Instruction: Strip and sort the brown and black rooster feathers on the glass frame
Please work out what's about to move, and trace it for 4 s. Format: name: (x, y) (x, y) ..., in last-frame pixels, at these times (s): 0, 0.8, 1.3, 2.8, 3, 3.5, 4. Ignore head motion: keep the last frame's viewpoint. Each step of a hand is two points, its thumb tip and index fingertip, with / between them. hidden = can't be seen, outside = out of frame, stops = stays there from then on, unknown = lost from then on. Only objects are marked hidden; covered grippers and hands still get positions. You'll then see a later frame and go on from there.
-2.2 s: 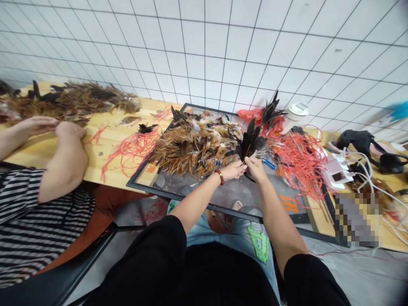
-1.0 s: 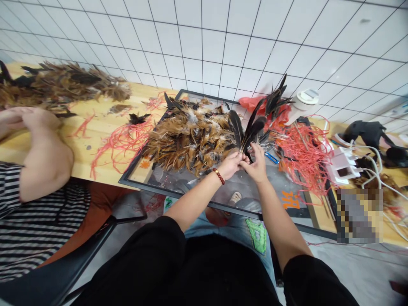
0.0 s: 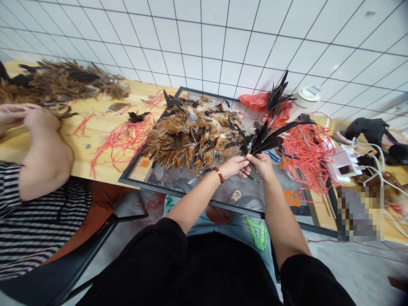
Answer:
bundle of black feathers: (260, 142) (244, 132) (272, 156) (230, 169) (229, 170) (232, 172) (233, 173)
piece of red string: hidden hidden hidden hidden hidden (303, 166) (292, 170)
left hand: (252, 161)/(250, 166) (243, 150)/(241, 156) (244, 154)/(244, 147) (228, 142)/(230, 144) (229, 143)/(230, 146) (234, 145)/(235, 148) (236, 146)/(236, 150)
right hand: (246, 155)/(248, 158) (246, 155)/(241, 150) (250, 154)/(245, 149) (299, 170)/(296, 169) (299, 164)/(299, 164) (305, 154)/(307, 157) (296, 176)/(300, 178)

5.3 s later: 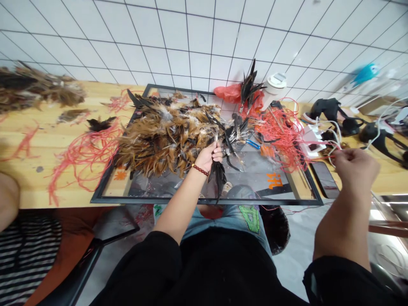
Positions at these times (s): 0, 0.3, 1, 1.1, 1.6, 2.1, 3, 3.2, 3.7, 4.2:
piece of red string: (321, 156) (311, 152) (285, 150) (308, 141) (230, 148) (235, 146) (226, 152) (233, 155) (230, 146) (231, 147)
left hand: (217, 142)/(218, 146) (218, 143)/(219, 146) (217, 143)/(218, 146) (216, 143)/(218, 146) (225, 144)/(224, 149) (233, 152)/(230, 158) (226, 150)/(225, 155) (233, 161)/(232, 166) (228, 145)/(227, 150) (230, 145)/(228, 145)
right hand: (295, 160)/(291, 154) (321, 152)/(306, 150) (291, 150)/(286, 150) (314, 135)/(311, 137) (238, 138)/(236, 139) (242, 143)/(241, 141) (228, 152)/(231, 154) (231, 152)/(234, 153) (231, 147)/(233, 149) (233, 142)/(235, 146)

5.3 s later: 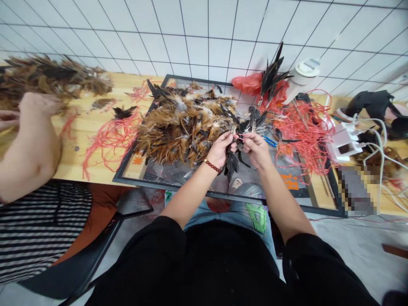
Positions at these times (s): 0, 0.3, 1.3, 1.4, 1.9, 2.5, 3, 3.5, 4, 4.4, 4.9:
bundle of black feathers: (231, 162) (232, 162) (232, 164) (231, 164) (228, 167) (225, 168) (227, 167) (228, 168) (234, 173) (243, 171) (239, 171)
piece of red string: (238, 137) (238, 140) (241, 139) (241, 138) (241, 140) (244, 137) (237, 135) (240, 139) stops
left hand: (237, 136)/(233, 134) (240, 138)/(236, 135) (242, 138)/(237, 138) (241, 137)/(237, 138) (241, 141)/(237, 140) (241, 137)/(238, 141) (241, 138)/(237, 142) (243, 141)/(240, 140) (241, 147)/(240, 152) (247, 147)/(248, 149) (242, 142)/(243, 143)
right hand: (246, 140)/(246, 137) (242, 142)/(242, 140) (252, 141)/(249, 136) (246, 142)/(247, 136) (246, 136)/(246, 138) (257, 131)/(255, 132) (239, 144)/(239, 145) (242, 140)/(243, 142) (241, 144)/(241, 144) (246, 138)/(246, 140) (243, 141)/(245, 142)

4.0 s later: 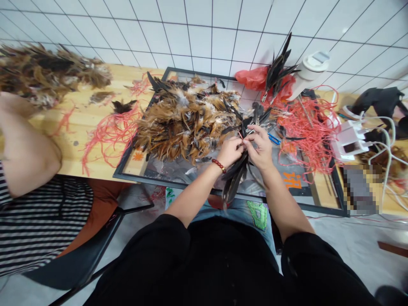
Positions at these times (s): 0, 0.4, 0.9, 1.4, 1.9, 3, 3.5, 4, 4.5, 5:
bundle of black feathers: (237, 171) (246, 169) (242, 168) (237, 169) (245, 169) (237, 169) (235, 168) (239, 162) (246, 171) (242, 169)
left hand: (244, 145)/(243, 150) (251, 144)/(251, 146) (246, 139)/(246, 140) (246, 139)/(244, 147) (246, 140)/(243, 139) (244, 137)/(244, 137) (243, 138)/(244, 139) (241, 136)/(240, 141) (250, 143)/(247, 149) (243, 141)/(244, 143)
right hand: (244, 141)/(244, 141) (250, 135)/(250, 137) (246, 138)/(248, 139) (247, 137)/(243, 138) (247, 139)/(247, 142) (245, 136)/(247, 133) (243, 140)/(240, 138) (255, 136)/(253, 137) (250, 141)/(248, 142) (247, 140)/(247, 145)

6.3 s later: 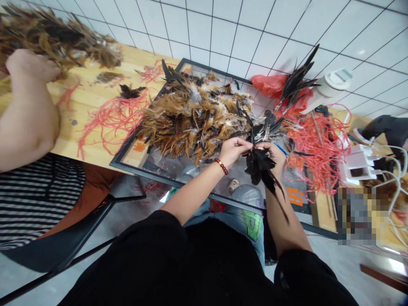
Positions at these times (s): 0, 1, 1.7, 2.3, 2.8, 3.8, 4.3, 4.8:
bundle of black feathers: (262, 167) (236, 177) (235, 176) (244, 159) (269, 125) (330, 73) (314, 80) (314, 80)
piece of red string: (254, 146) (253, 152) (256, 152) (262, 149) (271, 144) (301, 107) hidden hidden
left hand: (256, 146)/(247, 146) (252, 153)/(249, 148) (250, 154)/(252, 153) (257, 153)/(254, 148) (246, 133)/(250, 146) (250, 145)/(255, 142) (248, 144)/(254, 141) (244, 140)/(249, 139)
right hand: (259, 149)/(255, 149) (253, 148)/(254, 149) (256, 148)/(258, 149) (270, 142)/(269, 143) (271, 143)/(266, 140) (297, 109)/(298, 108) (294, 115)/(292, 111) (254, 146)/(255, 148)

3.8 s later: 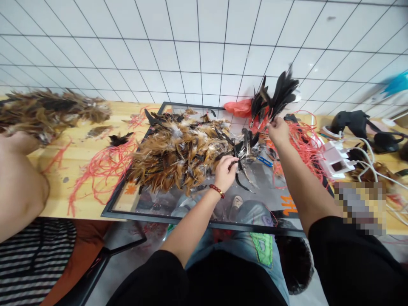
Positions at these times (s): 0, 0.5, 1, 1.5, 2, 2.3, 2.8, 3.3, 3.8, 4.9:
bundle of black feathers: (281, 94) (272, 101) stops
long curved black feather: hidden hidden (232, 151) (224, 150) (210, 146) (222, 152) (210, 150) (212, 125) (212, 137) (215, 133)
broad black feather: hidden hidden hidden hidden hidden hidden hidden (240, 151) (250, 139) (232, 137)
left hand: (235, 164)/(239, 160) (234, 163)/(238, 160) (229, 160)/(233, 159) (236, 161)/(235, 165) (224, 154)/(224, 157) (236, 161)/(235, 164) (234, 159)/(232, 165) (227, 152)/(227, 155) (234, 156)/(232, 158) (236, 160)/(233, 163)
right hand: (268, 124)/(269, 123) (267, 130)/(264, 126) (240, 163)/(242, 165) (237, 166)/(236, 165) (236, 166)/(235, 168) (240, 164)/(238, 167) (234, 168)/(234, 170) (233, 167)/(237, 169) (242, 161)/(243, 164) (235, 168)/(235, 173)

